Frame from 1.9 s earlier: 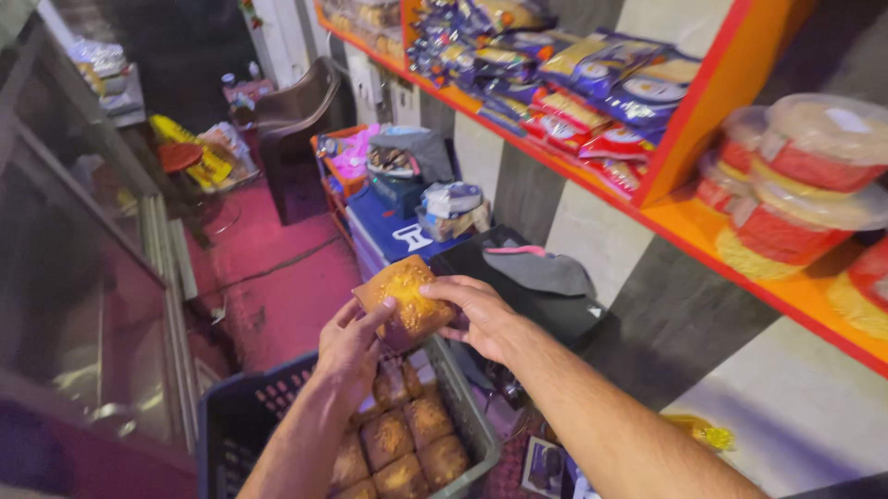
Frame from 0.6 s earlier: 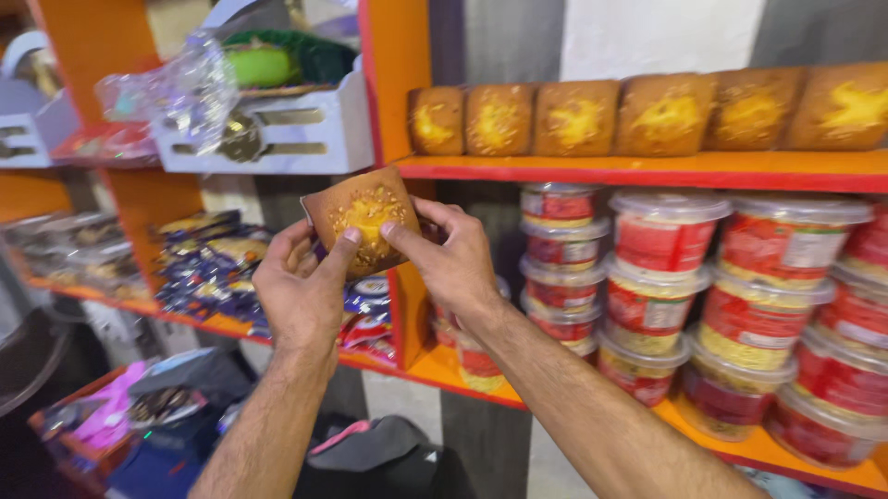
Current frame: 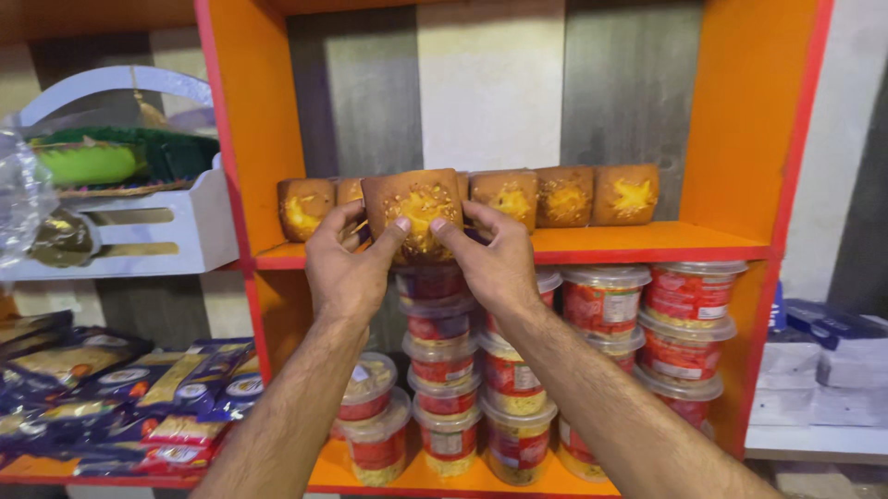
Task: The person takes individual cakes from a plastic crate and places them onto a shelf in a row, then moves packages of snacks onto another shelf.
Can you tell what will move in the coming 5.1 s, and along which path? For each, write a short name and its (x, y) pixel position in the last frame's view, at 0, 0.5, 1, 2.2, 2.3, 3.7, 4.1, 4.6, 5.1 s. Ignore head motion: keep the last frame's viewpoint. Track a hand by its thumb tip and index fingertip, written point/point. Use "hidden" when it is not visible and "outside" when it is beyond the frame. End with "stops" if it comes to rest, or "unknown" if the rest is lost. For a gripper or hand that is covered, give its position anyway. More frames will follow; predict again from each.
square golden nut-topped cake: (413, 215) (551, 185) (574, 200) (597, 195) (598, 197) (609, 207) (573, 204) stops
left hand: (406, 223)/(372, 200) (541, 197)/(510, 174) (558, 215)/(534, 195) (581, 222)/(576, 185) (582, 227)/(575, 189) (569, 246)/(580, 175) (525, 245)/(537, 178) (388, 269)/(386, 194) (195, 334)/(185, 243)
right hand: (419, 222)/(441, 200) (554, 195)/(564, 179) (581, 212)/(590, 197) (599, 211)/(615, 163) (601, 214)/(605, 176) (589, 244)/(614, 167) (557, 228)/(553, 186) (415, 248)/(407, 204) (239, 309)/(227, 255)

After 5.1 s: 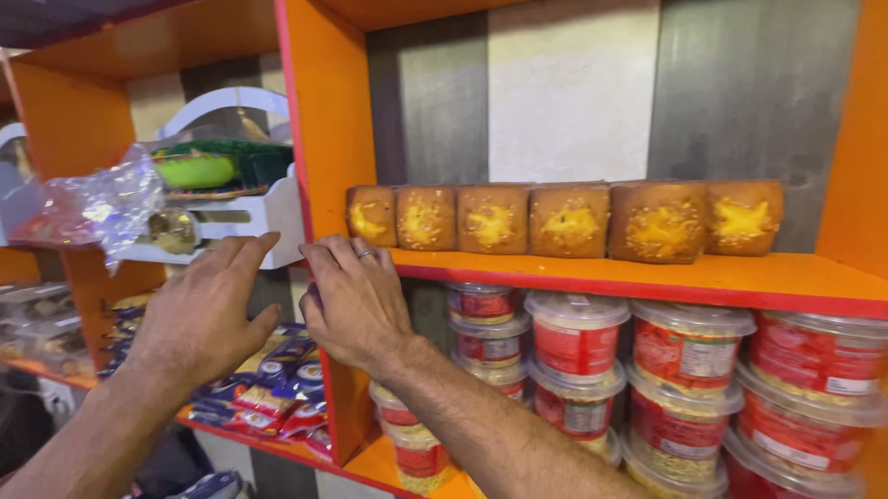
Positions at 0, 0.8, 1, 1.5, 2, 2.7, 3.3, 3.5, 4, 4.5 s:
left hand: (275, 313)/(274, 233) outside outside outside outside outside outside outside outside outside
right hand: (309, 295)/(304, 245) outside/(48, 442) outside outside outside outside outside outside outside outside

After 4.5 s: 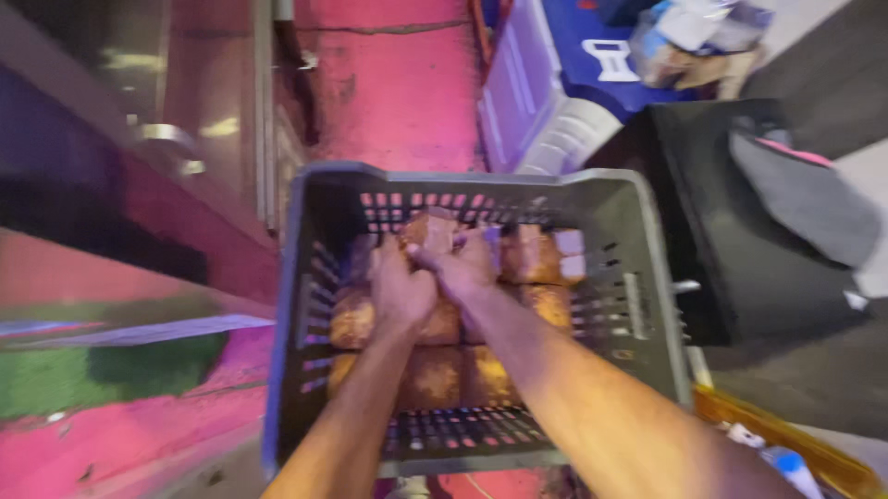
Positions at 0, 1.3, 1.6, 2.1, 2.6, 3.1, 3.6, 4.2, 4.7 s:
square golden nut-topped cake: (431, 234) (526, 262) (567, 291) (682, 279) outside hidden hidden hidden hidden
left hand: (413, 271)/(399, 236) (515, 270)/(490, 278) (568, 276)/(520, 281) (758, 235)/(631, 224) outside/(856, 147) unknown
right hand: (421, 250)/(436, 246) (574, 253)/(569, 243) (643, 256)/(617, 233) (815, 271)/(741, 264) outside unknown

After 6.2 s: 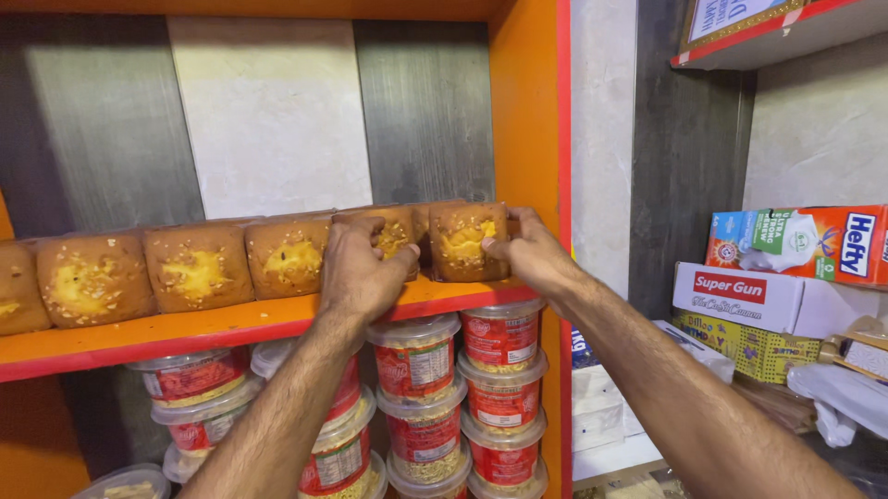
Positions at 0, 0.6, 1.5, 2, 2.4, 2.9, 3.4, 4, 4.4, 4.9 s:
left hand: (411, 252)/(383, 225) (406, 266)/(387, 226) (430, 253)/(436, 217) (443, 266)/(430, 216) (448, 268)/(433, 213) (426, 273)/(423, 223) (334, 277)/(328, 234) (7, 334)/(6, 259) outside unknown
right hand: (478, 244)/(495, 215) (458, 239)/(468, 211) (475, 239)/(478, 219) (462, 246)/(475, 228) (465, 244)/(467, 229) (506, 233)/(516, 205) (373, 247)/(371, 227) (66, 287)/(62, 258) outside unknown

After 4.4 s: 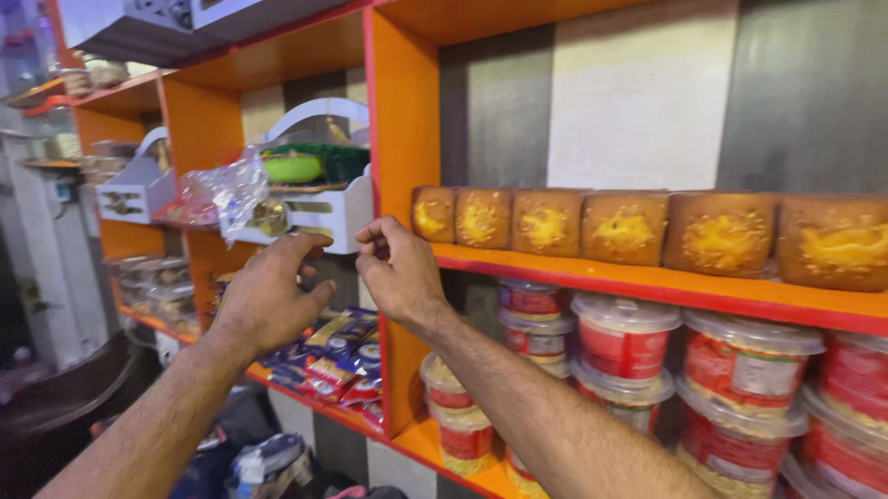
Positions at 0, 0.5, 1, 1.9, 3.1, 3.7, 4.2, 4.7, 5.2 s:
left hand: (331, 289)/(331, 244) (117, 435)/(114, 392) outside outside outside outside outside outside outside
right hand: (365, 260)/(358, 241) (221, 363)/(214, 351) outside outside outside outside outside outside outside

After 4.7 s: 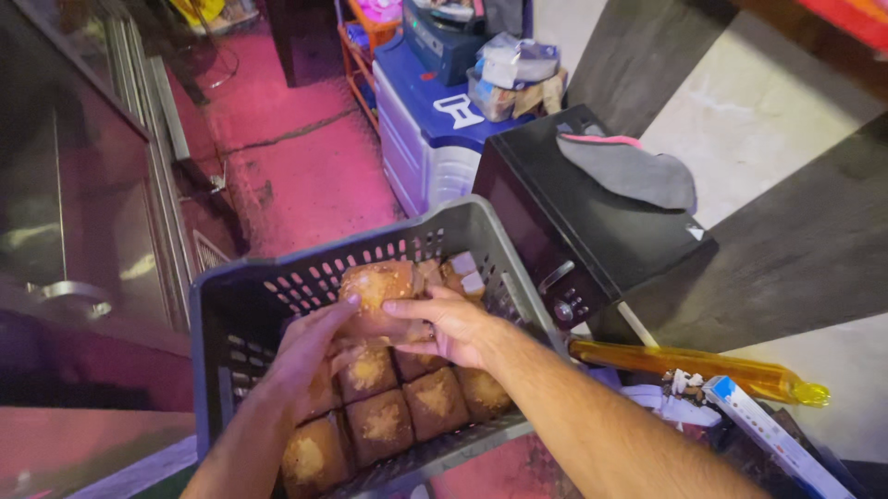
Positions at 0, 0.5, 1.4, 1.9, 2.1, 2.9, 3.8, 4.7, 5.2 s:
square golden nut-topped cake: (379, 299) (389, 259) hidden hidden hidden hidden hidden hidden hidden
left hand: (358, 301)/(363, 307) (370, 271)/(369, 261) outside/(613, 13) unknown
right hand: (386, 312)/(393, 292) (406, 271)/(413, 247) (796, 25)/(748, 11) unknown

